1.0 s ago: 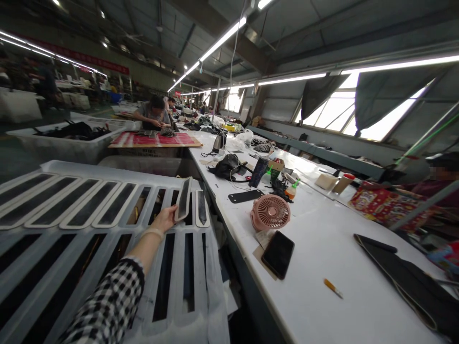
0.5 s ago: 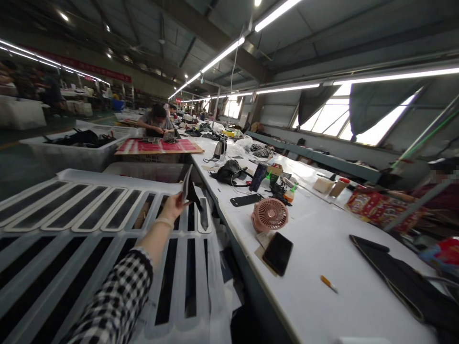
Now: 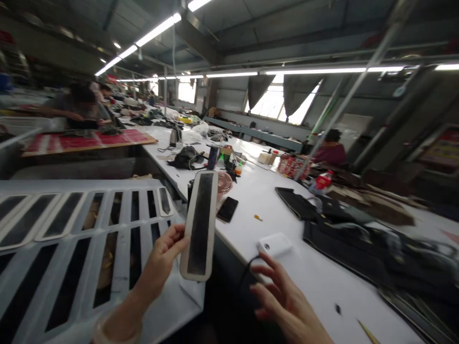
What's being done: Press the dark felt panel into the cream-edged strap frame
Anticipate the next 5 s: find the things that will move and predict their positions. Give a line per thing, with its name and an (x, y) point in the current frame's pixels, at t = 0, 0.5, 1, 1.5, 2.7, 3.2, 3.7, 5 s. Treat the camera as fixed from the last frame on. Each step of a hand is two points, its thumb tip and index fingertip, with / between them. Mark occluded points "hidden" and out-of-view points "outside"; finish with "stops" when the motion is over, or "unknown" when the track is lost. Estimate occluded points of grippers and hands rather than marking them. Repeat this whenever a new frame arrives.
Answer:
dark felt panel with cream border: (200, 226) outside outside outside outside outside outside outside
left hand: (191, 236)/(192, 229) outside outside/(311, 322) outside outside unknown

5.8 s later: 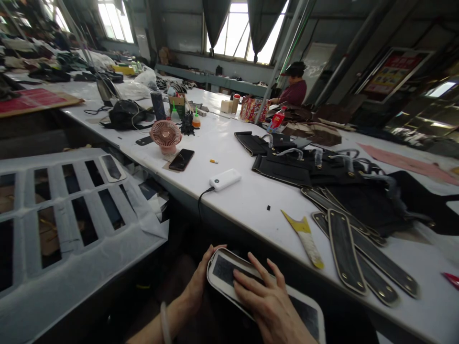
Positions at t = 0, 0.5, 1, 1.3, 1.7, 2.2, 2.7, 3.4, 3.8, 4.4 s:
dark felt panel with cream border: (264, 295) (264, 292) (272, 293) (263, 291) (264, 292) (265, 293) (266, 295) (268, 292) (251, 287) (267, 301)
black bag body with cream-edged frame: (233, 315) (229, 311) (278, 342) outside (282, 343) (278, 340) outside outside outside (272, 342)
left hand: (212, 246)/(227, 247) (213, 246)/(227, 246) (260, 306)/(280, 305) outside/(318, 332) outside/(320, 337) (274, 332)/(316, 338) outside/(317, 336) outside/(322, 339) outside (314, 303)/(329, 324)
right hand: (255, 302)/(229, 286) (234, 280)/(221, 278) (334, 283)/(325, 276) (306, 309)/(293, 304) (293, 300)/(286, 297) (295, 295)/(281, 289) (301, 298)/(285, 292) (305, 298)/(288, 297) (289, 290)/(279, 289) (320, 323)/(308, 332)

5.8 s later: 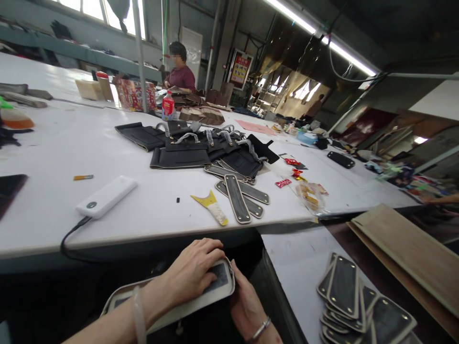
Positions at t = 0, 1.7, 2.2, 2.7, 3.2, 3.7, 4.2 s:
dark felt panel with cream border: (174, 299) (182, 291) (173, 305) (176, 307) (174, 302) (175, 297) (179, 298)
black bag body with cream-edged frame: (194, 327) (179, 343) outside outside outside outside outside
left hand: (210, 277)/(227, 263) (91, 318)/(123, 290) (94, 320)/(131, 291) (96, 318)/(129, 294) (97, 319)/(123, 297) (98, 316)/(123, 289) (112, 307)/(125, 288)
right hand: (232, 259)/(220, 262) (226, 271)/(224, 253) (130, 330)/(116, 334) (112, 334)/outside (107, 339)/outside (117, 332)/outside (151, 297)/(147, 278)

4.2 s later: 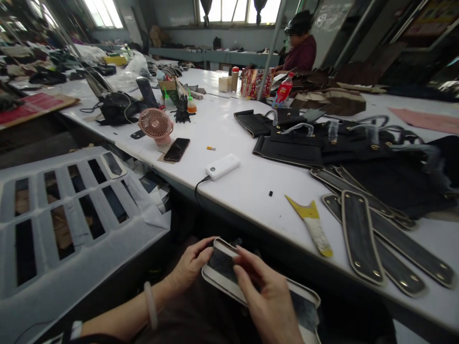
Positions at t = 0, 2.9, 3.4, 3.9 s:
dark felt panel with cream border: (260, 289) (264, 283) (259, 280) (255, 279)
black bag body with cream-edged frame: (229, 317) (287, 337) (282, 335) (266, 329)
left hand: (213, 246)/(219, 238) (296, 289)/(311, 290) (286, 293)/(303, 290) (291, 298)/(299, 287)

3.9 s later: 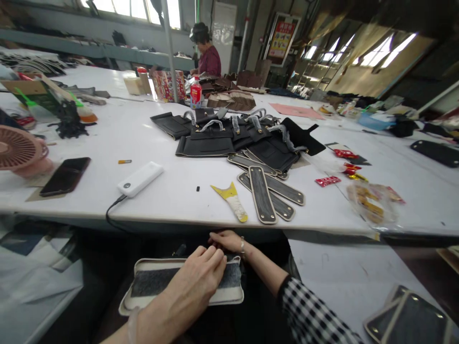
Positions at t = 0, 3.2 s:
dark felt panel with cream border: (185, 281) (160, 297)
black bag body with cream-edged frame: (204, 320) (134, 329)
right hand: (210, 233)/(210, 245) (140, 267)/(138, 260)

